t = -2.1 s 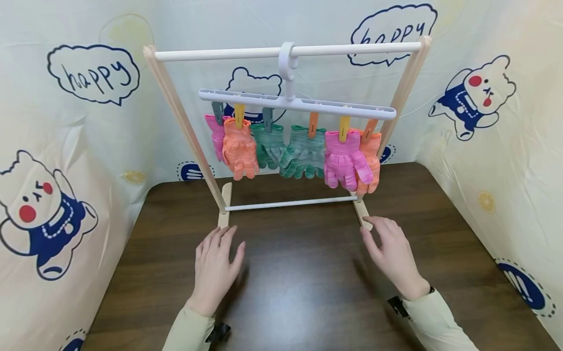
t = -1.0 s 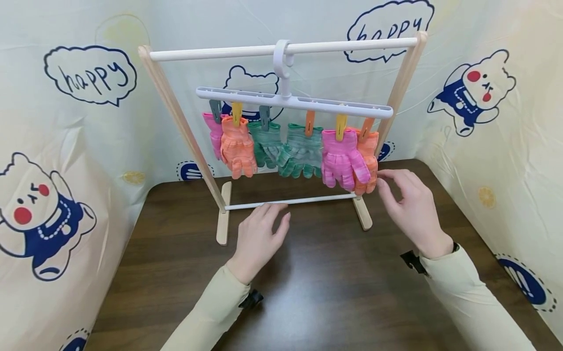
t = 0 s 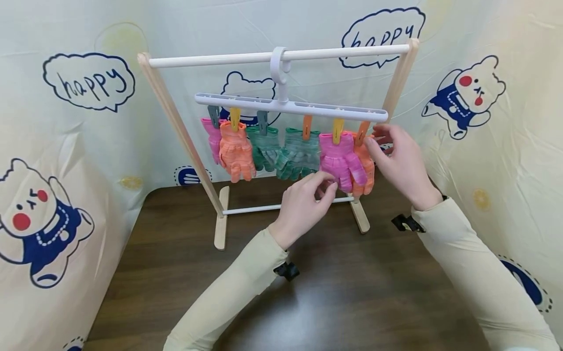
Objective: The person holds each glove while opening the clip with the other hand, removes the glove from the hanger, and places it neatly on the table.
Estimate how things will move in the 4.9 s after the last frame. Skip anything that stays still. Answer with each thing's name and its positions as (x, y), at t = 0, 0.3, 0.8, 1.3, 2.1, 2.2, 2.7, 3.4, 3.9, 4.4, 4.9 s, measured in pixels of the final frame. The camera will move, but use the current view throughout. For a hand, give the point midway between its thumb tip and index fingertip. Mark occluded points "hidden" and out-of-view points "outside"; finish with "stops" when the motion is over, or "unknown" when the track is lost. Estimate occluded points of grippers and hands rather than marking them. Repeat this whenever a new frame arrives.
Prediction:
orange knit glove: (365, 166) (365, 166) (365, 166) (365, 166) (365, 166) (365, 166) (361, 176) (356, 169) (356, 172) (355, 175) (352, 177)
pink knit glove: (340, 161) (340, 161) (340, 161) (340, 161) (327, 148) (326, 147) (328, 152) stops
left hand: (329, 185) (340, 179) (356, 172) (354, 173) (338, 167) (338, 165) (342, 164) (342, 169) (341, 176) (341, 178) (338, 182)
right hand: (362, 133) (354, 129) (352, 131) (353, 133) (351, 137) (352, 138) (353, 133) (354, 124) stops

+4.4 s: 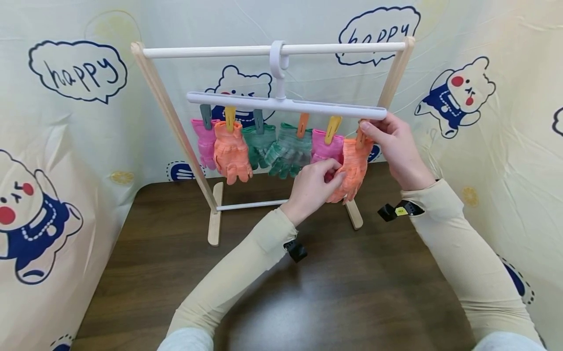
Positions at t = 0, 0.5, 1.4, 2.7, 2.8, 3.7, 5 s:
orange knit glove: (353, 171) (350, 172) (329, 204) (302, 217) (301, 218) (281, 218) (241, 229)
left hand: (337, 175) (334, 179) (319, 203) (292, 217) (291, 216) (267, 217) (224, 224)
right hand: (353, 120) (350, 122) (351, 122) (351, 150) (350, 155) (340, 190) (324, 213)

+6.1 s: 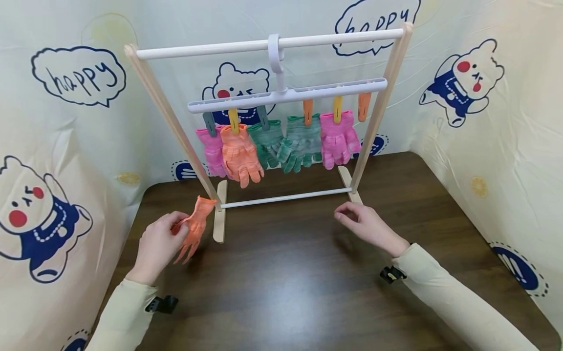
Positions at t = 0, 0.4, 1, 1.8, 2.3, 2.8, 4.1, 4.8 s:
orange knit glove: (194, 229) (185, 232) (183, 240) (186, 239) (189, 236) (178, 231) (168, 241) (168, 241)
left hand: (179, 222) (170, 228) (172, 235) (171, 235) (173, 232) (179, 242) (184, 242) (200, 229)

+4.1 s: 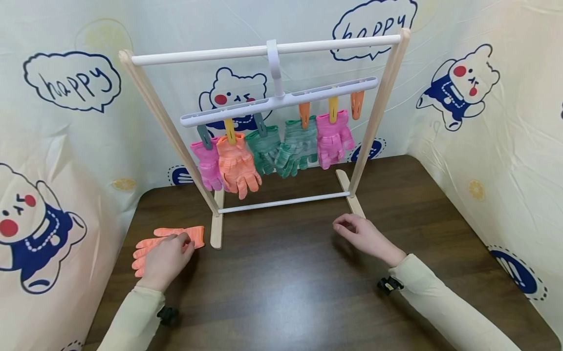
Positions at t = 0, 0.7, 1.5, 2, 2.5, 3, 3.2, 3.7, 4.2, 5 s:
left hand: (181, 248) (197, 235) (224, 229) (238, 222) (252, 215) (261, 208) (264, 205) (273, 197) (280, 188) (293, 172)
right hand: (327, 227) (325, 226) (326, 223) (329, 219) (330, 215) (329, 210) (329, 206) (330, 192) (334, 176) (336, 148)

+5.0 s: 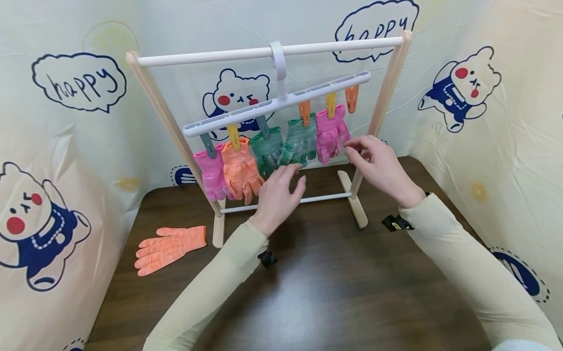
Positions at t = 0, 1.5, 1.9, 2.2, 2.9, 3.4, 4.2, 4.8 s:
pink knit glove: (331, 134) (331, 134) (331, 134) (331, 134) (331, 134) (331, 134) (331, 134) (330, 153)
left hand: (295, 172) (309, 155) (307, 156) (305, 157) (303, 157) (306, 156) (310, 148) (314, 147)
right hand: (338, 148) (333, 103) (332, 100) (326, 98) (317, 102) (319, 104) (324, 107) (325, 110)

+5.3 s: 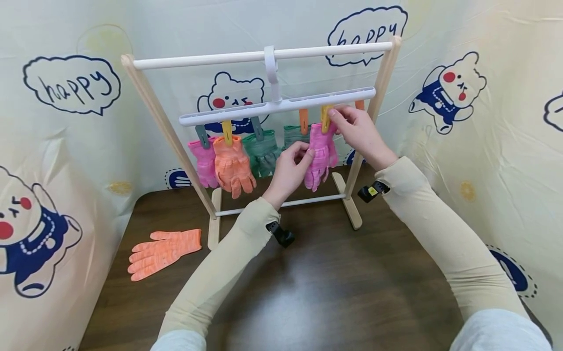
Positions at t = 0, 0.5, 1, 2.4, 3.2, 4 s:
pink knit glove: (321, 156) (318, 157) (316, 155) (304, 183) (294, 204) (278, 219)
left hand: (307, 150) (305, 153) (304, 152) (294, 174) (283, 197) (268, 211)
right hand: (320, 112) (315, 109) (316, 109) (320, 107) (323, 110) (317, 145)

